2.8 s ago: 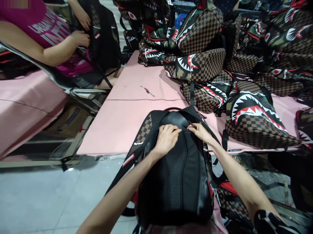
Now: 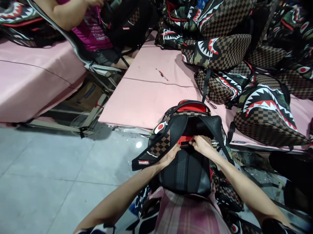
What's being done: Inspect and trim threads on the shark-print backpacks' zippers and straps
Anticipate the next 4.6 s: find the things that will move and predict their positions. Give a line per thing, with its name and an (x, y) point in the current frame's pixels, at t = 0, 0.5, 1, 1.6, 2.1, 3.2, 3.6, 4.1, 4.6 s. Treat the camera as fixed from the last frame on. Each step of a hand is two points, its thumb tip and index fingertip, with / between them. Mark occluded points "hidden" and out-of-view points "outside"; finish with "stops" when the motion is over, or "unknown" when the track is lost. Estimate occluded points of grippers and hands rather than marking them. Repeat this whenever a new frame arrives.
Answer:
shark-print backpack with black padded back: (186, 153) (185, 153) (185, 152) (185, 152) (186, 150) (187, 149) (187, 151) (187, 146) (185, 147)
small thread snips: hidden hidden hidden hidden (202, 139) (211, 122) (214, 150) (217, 134) (187, 173)
left hand: (180, 150)/(183, 146) (180, 150)/(182, 145) (180, 149)/(182, 146) (182, 141)/(182, 141) (196, 127)/(195, 129) (193, 127)/(190, 131) (181, 141)/(189, 139) (185, 129)/(192, 123) (170, 147)/(174, 139)
right hand: (192, 142)/(192, 143) (189, 140)/(189, 141) (191, 141)/(191, 141) (196, 138)/(196, 136) (206, 139)/(201, 139) (204, 123)/(204, 117) (215, 148)/(205, 144) (216, 137)/(207, 127) (196, 175)/(188, 169)

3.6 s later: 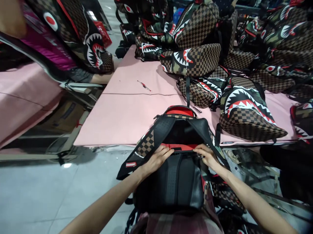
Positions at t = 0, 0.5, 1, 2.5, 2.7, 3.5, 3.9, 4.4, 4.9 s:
shark-print backpack with black padded back: (174, 162) (173, 157) (171, 158) (192, 155) (191, 151) (183, 153) (180, 156) (179, 155) (181, 158)
small thread snips: (201, 156) (202, 139) (175, 188) (187, 205) (184, 204) (224, 181) (223, 182) (230, 167) (235, 180)
left hand: (166, 153)/(175, 150) (170, 139)/(176, 131) (156, 161)/(160, 152) (183, 206)/(186, 190) (180, 201)/(185, 188) (165, 167)/(165, 159) (167, 180)/(171, 178) (165, 175)/(161, 164) (225, 168)/(225, 165)
right hand: (202, 154)/(192, 151) (201, 143)/(192, 134) (185, 189)/(176, 183) (191, 205)/(185, 198) (190, 205)/(184, 199) (219, 180)/(219, 172) (217, 180)/(216, 172) (228, 167)/(228, 164) (234, 162)/(236, 170)

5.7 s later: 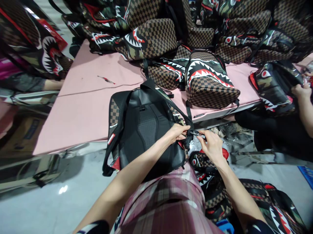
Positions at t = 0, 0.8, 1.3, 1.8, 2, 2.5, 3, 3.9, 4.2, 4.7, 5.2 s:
small thread snips: (200, 135) (196, 134) (202, 132) (201, 135) (198, 140) (191, 142) (193, 132) (192, 122) (194, 126) (189, 142) (189, 144)
left hand: (191, 127)/(186, 132) (190, 127)/(187, 133) (192, 133)/(189, 135) (188, 137)/(188, 138) (187, 137)/(187, 139) (187, 139)/(187, 141) (184, 134)/(184, 139) (178, 107)/(179, 116) (179, 108)/(181, 118) (182, 110)/(181, 120) (183, 112)/(182, 123)
right hand: (199, 137)/(199, 134) (193, 136)/(193, 134) (193, 133)/(194, 135) (194, 135)/(195, 133) (198, 142)/(197, 136) (197, 141)/(192, 139) (188, 135)/(192, 136) (181, 124)/(181, 126) (183, 128)/(182, 128) (187, 137)/(185, 137) (189, 141)/(184, 140)

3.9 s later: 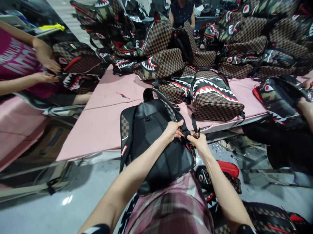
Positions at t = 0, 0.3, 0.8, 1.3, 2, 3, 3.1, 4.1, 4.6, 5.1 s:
small thread snips: (197, 135) (198, 138) (194, 154) (194, 157) (193, 155) (203, 139) (203, 140) (207, 152) (205, 153) (204, 152)
left hand: (184, 121)/(184, 129) (184, 121)/(186, 130) (187, 123)/(186, 133) (187, 125)/(187, 135) (189, 139)/(187, 149) (191, 144)/(190, 151) (192, 144)/(191, 151) (194, 143)/(192, 150) (192, 142)/(191, 146) (192, 142)/(191, 147)
right hand: (186, 136)/(186, 138) (188, 140)/(187, 140) (192, 149)/(190, 149) (194, 153)/(189, 152) (193, 150)/(187, 148) (195, 136)/(197, 143) unknown

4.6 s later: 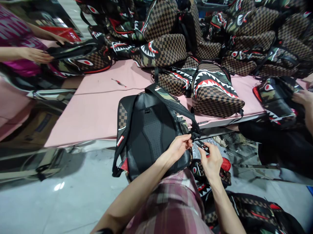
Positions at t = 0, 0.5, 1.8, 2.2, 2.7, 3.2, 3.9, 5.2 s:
small thread snips: (204, 148) (203, 146) (200, 143) (200, 143) (203, 148) (200, 147) (211, 145) (194, 143)
left hand: (192, 135)/(190, 140) (192, 136)/(190, 140) (191, 132)/(194, 141) (192, 133)/(194, 142) (193, 137)/(191, 143) (194, 139)/(190, 144) (194, 139)/(191, 144) (182, 139)/(184, 138)
right hand: (201, 148)/(204, 145) (198, 145)/(201, 142) (203, 146)/(203, 141) (202, 145)/(203, 142) (203, 148)/(204, 146) (200, 149)/(201, 144) (203, 143)/(206, 138) (191, 134)/(187, 134)

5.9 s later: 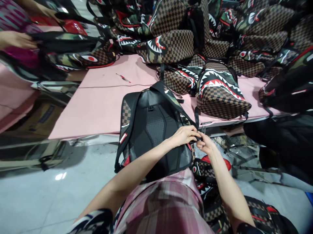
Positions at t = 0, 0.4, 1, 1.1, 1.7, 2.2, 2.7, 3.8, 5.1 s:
shark-print backpack with black padded back: (156, 133) (158, 132) (156, 133) (156, 133) (156, 133) (158, 133) (154, 135) (144, 138) (143, 137)
small thread snips: (201, 140) (212, 143) (206, 142) (205, 142) (204, 142) (209, 140) (203, 142) (187, 152) (124, 148)
left hand: (197, 139)/(203, 138) (198, 138)/(201, 139) (194, 137)/(199, 139) (195, 137)/(199, 139) (195, 137)/(199, 139) (197, 140)/(198, 137) (174, 150)/(177, 146) (97, 139)/(110, 139) (115, 141)/(122, 147)
right hand: (197, 130)/(199, 135) (206, 141)/(207, 139) (205, 143)/(205, 140) (205, 143)/(205, 140) (205, 143)/(204, 141) (202, 139)/(202, 142) (195, 139)/(200, 133) (178, 153)/(181, 150) (113, 154)/(119, 157)

